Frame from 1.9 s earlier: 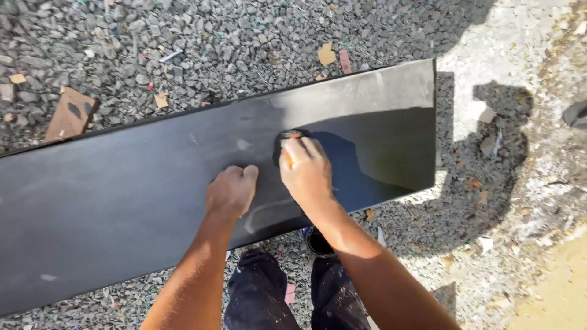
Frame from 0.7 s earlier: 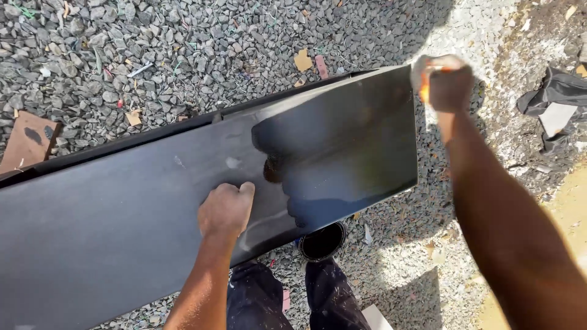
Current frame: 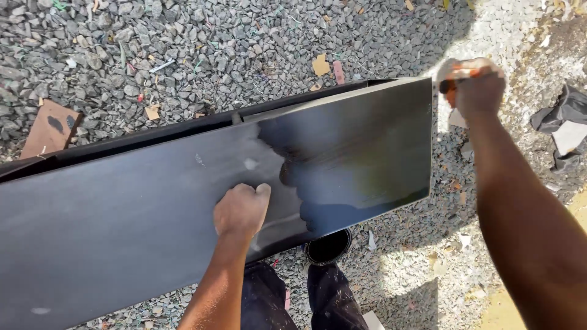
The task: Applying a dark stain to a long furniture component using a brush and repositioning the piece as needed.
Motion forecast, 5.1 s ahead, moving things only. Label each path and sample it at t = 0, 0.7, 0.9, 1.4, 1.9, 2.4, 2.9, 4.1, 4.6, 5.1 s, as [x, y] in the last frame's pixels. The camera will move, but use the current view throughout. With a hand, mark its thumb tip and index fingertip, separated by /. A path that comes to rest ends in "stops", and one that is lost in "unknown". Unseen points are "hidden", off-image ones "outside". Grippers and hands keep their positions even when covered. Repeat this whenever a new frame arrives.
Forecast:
orange-wrapped sponge stain applicator: [453, 79] [409, 74] [444, 83] [425, 211] [377, 216] [234, 273] [349, 239] [258, 296] [236, 303] [263, 312]
blue can of dark stain: [327, 247] [327, 247] [327, 247] [327, 247] [327, 247] [327, 247] [322, 248] [259, 268] stops
small white scrap: hidden hidden [216, 268] [216, 268] [216, 268] [216, 268] [216, 268] [210, 270] [234, 311] hidden
left hand: [258, 193]/[260, 212] [254, 188]/[254, 215] [256, 192]/[259, 215] [248, 190]/[253, 212] [252, 193]/[255, 211] [243, 208]/[246, 225] [319, 265]/[306, 251] [220, 283]/[221, 274] [234, 314]/[237, 314] outside
right hand: [338, 107]/[341, 107] [422, 71]/[406, 76] [444, 80]/[451, 73] [425, 209]/[428, 214] [379, 213]/[383, 213] [223, 284]/[236, 268] [350, 241]/[352, 240] [252, 298]/[263, 296] [231, 307]/[240, 300] [265, 312]/[267, 303]

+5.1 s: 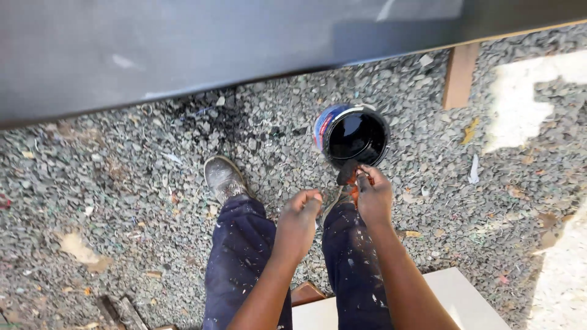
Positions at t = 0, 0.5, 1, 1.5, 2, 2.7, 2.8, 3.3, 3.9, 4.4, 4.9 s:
orange-wrapped sponge stain applicator: [351, 176] [352, 135] [353, 129] [352, 144] [369, 140] [284, 62] [353, 66] [339, 86] [445, 16] [510, 5] [361, 14]
left hand: [314, 197]/[320, 192] [338, 202]/[339, 199] [320, 185]/[326, 187] [322, 179]/[324, 172] [290, 144]/[299, 137] [246, 124]/[245, 123] [245, 123]/[247, 124] [212, 68]/[223, 67] [189, 37]/[198, 36] outside outside
right hand: [355, 174]/[356, 168] [357, 139]/[355, 139] [362, 137]/[353, 127] [356, 140]/[350, 135] [377, 133]/[369, 130] [275, 74]/[280, 76] [357, 90]/[342, 104] [339, 101]/[336, 101] outside/[453, 7] outside [361, 39]/[361, 33]

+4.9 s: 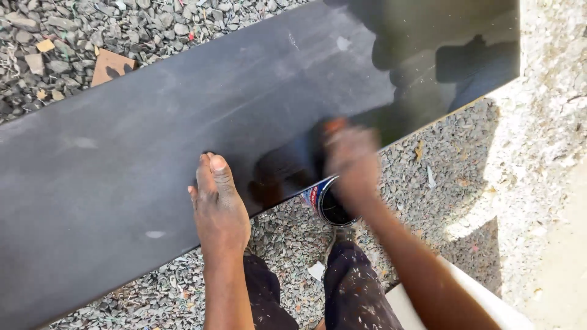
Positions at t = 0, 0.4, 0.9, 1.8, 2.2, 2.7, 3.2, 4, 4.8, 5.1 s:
orange-wrapped sponge stain applicator: [334, 129] [358, 112] [452, 57] [359, 87] [262, 171] [368, 214] [340, 190] [344, 200] [340, 185] [337, 191]
left hand: [216, 158]/[203, 158] [218, 167]/[207, 157] [222, 172]/[209, 159] [213, 179]/[208, 157] [169, 248]/[190, 195] [309, 223]/[336, 225] [321, 231]/[328, 231] [311, 232]/[319, 231] stops
right hand: [339, 147]/[338, 143] [371, 117]/[353, 123] [451, 58]/[464, 40] [362, 87]/[362, 91] [269, 164]/[276, 171] [374, 217]/[363, 199] [340, 197]/[340, 191] [347, 199]/[344, 191] [340, 190]/[343, 183] [345, 189]/[342, 184]

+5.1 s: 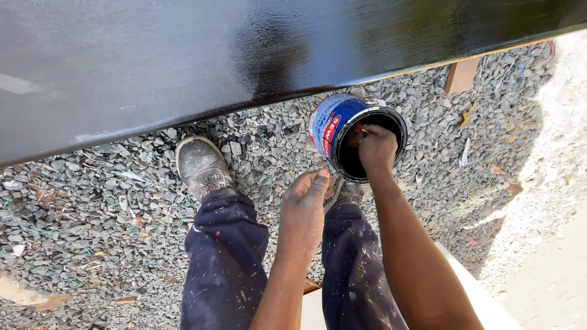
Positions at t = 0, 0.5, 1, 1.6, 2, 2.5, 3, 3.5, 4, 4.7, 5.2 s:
orange-wrapped sponge stain applicator: [356, 137] [361, 148] [364, 150] [438, 128] outside outside outside outside outside outside outside
left hand: [325, 168]/[333, 175] [318, 164]/[328, 170] [316, 158]/[329, 164] outside/[164, 5] outside outside outside outside outside outside outside
right hand: [367, 136]/[364, 129] [362, 142]/[366, 143] [362, 141]/[366, 142] [450, 120]/[435, 100] outside outside outside outside outside outside outside

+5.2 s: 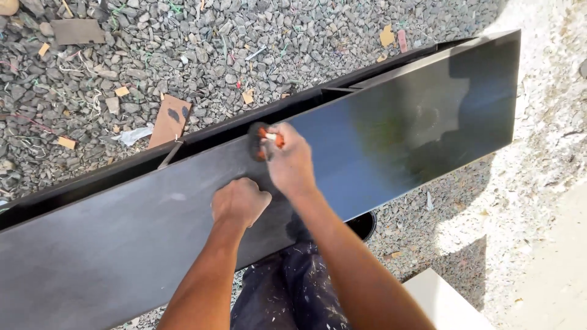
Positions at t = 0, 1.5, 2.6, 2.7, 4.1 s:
orange-wrapped sponge stain applicator: [265, 140] [447, 92] [477, 99] [497, 92] [293, 257]
left hand: [255, 203]/[256, 216] [402, 227]/[385, 233] [409, 234]/[398, 245] [411, 233]/[399, 242] [334, 252]/[333, 253]
right hand: [265, 142]/[267, 135] [451, 85]/[456, 87] [481, 107]/[480, 104] [508, 94]/[504, 94] [290, 260]/[298, 236]

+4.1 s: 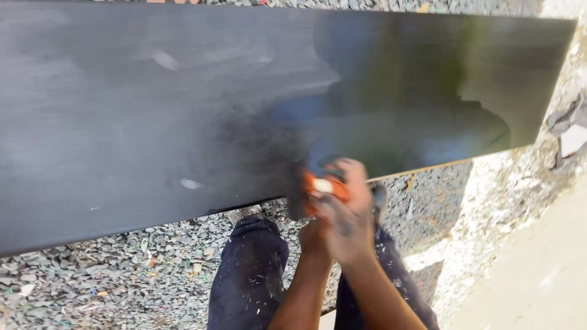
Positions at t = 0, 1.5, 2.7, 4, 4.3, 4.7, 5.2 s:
orange-wrapped sponge stain applicator: [312, 191] [386, 249] [405, 277] hidden hidden outside outside
blue can of dark stain: hidden [341, 206] [345, 222] hidden outside outside outside
left hand: [338, 219]/[333, 223] [326, 218]/[309, 228] [320, 260]/[305, 234] unknown
right hand: [311, 189]/[322, 167] [392, 254]/[392, 245] [413, 280]/[409, 278] unknown

